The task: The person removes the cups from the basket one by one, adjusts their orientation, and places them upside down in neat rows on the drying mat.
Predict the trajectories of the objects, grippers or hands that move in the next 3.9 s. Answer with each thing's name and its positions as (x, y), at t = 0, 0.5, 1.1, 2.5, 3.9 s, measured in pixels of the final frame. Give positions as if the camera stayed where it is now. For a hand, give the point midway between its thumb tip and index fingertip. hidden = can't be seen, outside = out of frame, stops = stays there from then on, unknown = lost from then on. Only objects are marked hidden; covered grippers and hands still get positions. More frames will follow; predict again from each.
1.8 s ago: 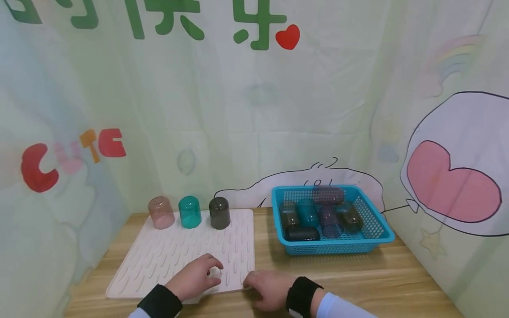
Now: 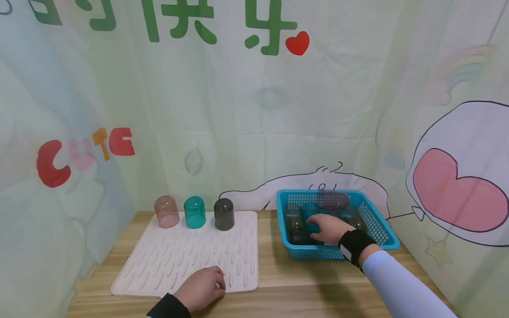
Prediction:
dark gray translucent cup: (304, 238) (304, 237) (305, 237) (309, 225) (268, 249)
left hand: (215, 289) (216, 290) (216, 290) (216, 289) (226, 252)
right hand: (297, 228) (303, 234) (301, 235) (304, 222) (263, 243)

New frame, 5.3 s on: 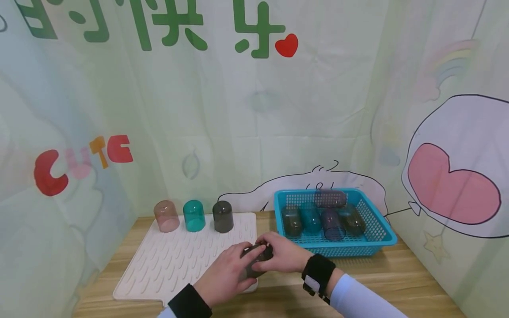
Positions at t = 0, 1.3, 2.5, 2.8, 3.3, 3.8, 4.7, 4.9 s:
dark gray translucent cup: (255, 260) (220, 245) (154, 233) stops
left hand: (252, 262) (210, 237) (141, 228) (145, 229) (147, 230) (146, 230) (202, 254) (209, 269)
right hand: (245, 253) (240, 286) (242, 291) stops

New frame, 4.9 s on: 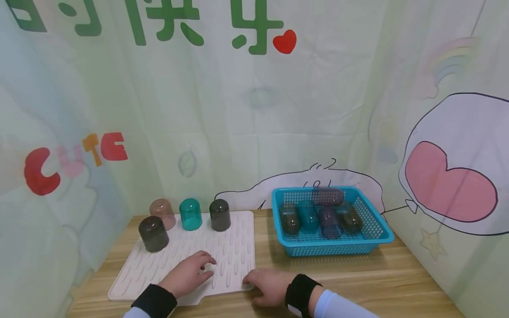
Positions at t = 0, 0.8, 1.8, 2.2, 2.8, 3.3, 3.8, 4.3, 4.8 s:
left hand: (206, 268) (213, 288) stops
right hand: (239, 290) (239, 290) (266, 220) (275, 211) (277, 212) (278, 213) (279, 219) (279, 218) (280, 224)

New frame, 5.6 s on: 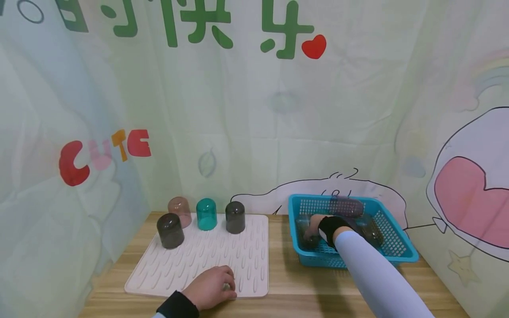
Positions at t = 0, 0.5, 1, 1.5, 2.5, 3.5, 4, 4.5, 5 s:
amber translucent cup: (308, 234) (307, 233) (308, 229) (309, 224) (316, 220) (274, 245) (267, 259) (262, 263) (249, 259)
left hand: (226, 292) (226, 292) (226, 292) (226, 291) (228, 289) (242, 248) (257, 256) (254, 259) (241, 254)
right hand: (298, 235) (298, 225) (300, 219) (303, 215) (304, 210) (268, 235) (257, 248) (252, 251) (246, 250)

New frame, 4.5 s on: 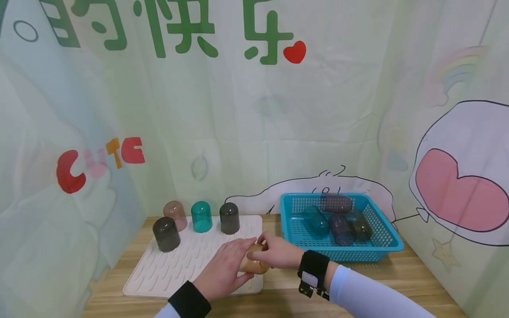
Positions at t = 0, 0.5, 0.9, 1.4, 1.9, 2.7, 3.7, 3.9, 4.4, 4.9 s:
amber translucent cup: (254, 259) (241, 256) (226, 247) (201, 230) (195, 231) stops
left hand: (246, 255) (234, 252) (218, 242) (190, 225) (185, 225) (185, 227) (212, 245) (222, 268) (223, 288) (223, 289)
right hand: (243, 248) (238, 248) (241, 267) (244, 284) (244, 287) (246, 287) (245, 287) (246, 287) (247, 281) (260, 249)

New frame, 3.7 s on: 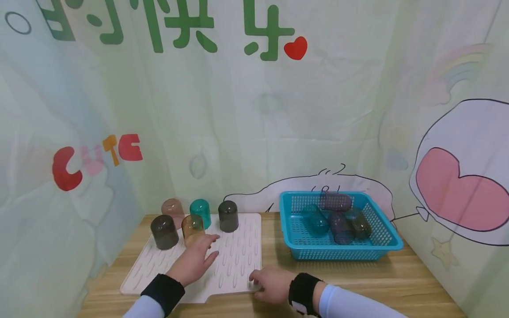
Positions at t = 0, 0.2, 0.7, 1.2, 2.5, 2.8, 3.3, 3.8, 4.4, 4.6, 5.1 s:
teal translucent cup: (316, 220) (316, 220) (316, 220) (316, 220) (314, 217) (313, 217) (312, 217) (310, 220) stops
left hand: (211, 244) (220, 267) (222, 287) stops
right hand: (244, 286) (244, 286) (246, 279) (259, 248) (305, 214) (308, 217) (307, 222) (305, 216) (304, 220) stops

